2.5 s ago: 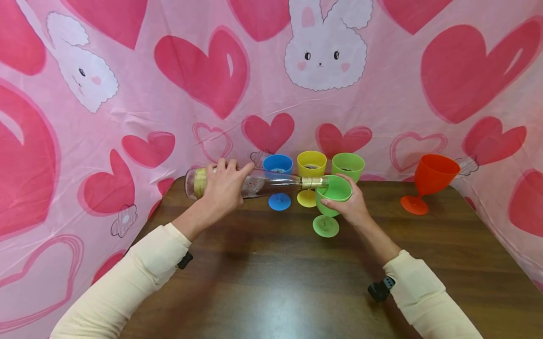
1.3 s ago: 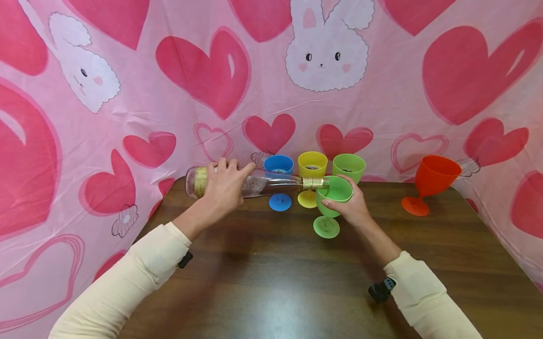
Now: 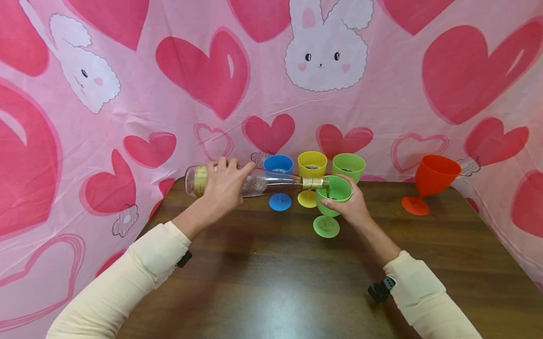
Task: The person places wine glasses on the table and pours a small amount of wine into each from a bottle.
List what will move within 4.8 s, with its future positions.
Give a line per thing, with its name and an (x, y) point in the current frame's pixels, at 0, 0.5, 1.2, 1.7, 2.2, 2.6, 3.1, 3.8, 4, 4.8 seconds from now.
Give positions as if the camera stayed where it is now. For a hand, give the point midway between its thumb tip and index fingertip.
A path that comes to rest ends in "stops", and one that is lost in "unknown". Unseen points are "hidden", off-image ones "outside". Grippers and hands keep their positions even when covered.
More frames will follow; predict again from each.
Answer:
left hand: (246, 182) (246, 182) (246, 183) (246, 182) (246, 182) (246, 182) (247, 181) (247, 181) (247, 183) (255, 193)

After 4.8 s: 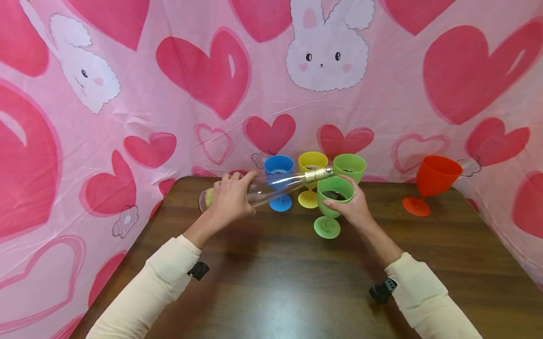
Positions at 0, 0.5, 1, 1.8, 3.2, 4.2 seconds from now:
clear glass wine bottle: (260, 190) (271, 182) (263, 180) (251, 183) stops
green plastic wine glass: (333, 203) (332, 204) (356, 203) (384, 182) stops
right hand: (333, 190) (334, 189) (361, 187) (392, 162) (449, 167) (432, 166)

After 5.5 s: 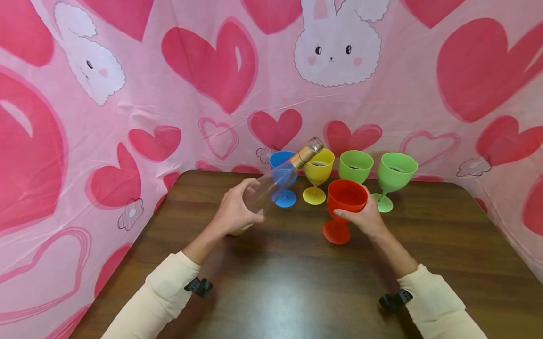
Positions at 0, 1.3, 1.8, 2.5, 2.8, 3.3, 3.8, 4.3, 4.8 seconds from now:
clear glass wine bottle: (268, 188) (265, 185) (262, 179) (262, 175) stops
left hand: (262, 202) (259, 187) (256, 179) (255, 175) stops

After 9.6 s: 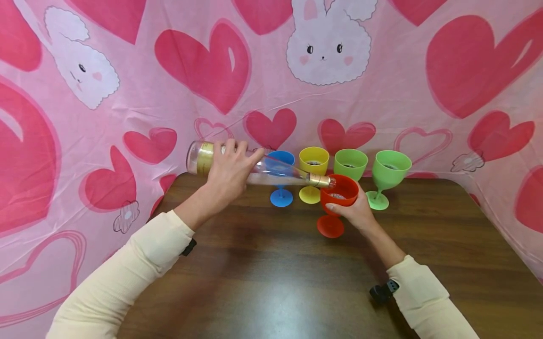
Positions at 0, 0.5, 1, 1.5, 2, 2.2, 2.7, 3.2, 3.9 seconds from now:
clear glass wine bottle: (257, 169) (260, 183) (266, 194) (271, 198) (262, 174) (247, 161) (218, 156) (217, 163) (216, 164)
red plastic wine glass: (337, 202) (337, 203) (337, 202) (337, 202) (339, 202) (358, 192) (450, 167) (441, 174) (436, 181)
left hand: (252, 166) (255, 181) (262, 198) (265, 201) (258, 185) (248, 176) (224, 168) (223, 173) (221, 172)
right hand: (335, 192) (336, 192) (337, 192) (336, 191) (341, 189) (363, 181) (465, 149) (453, 158) (447, 165)

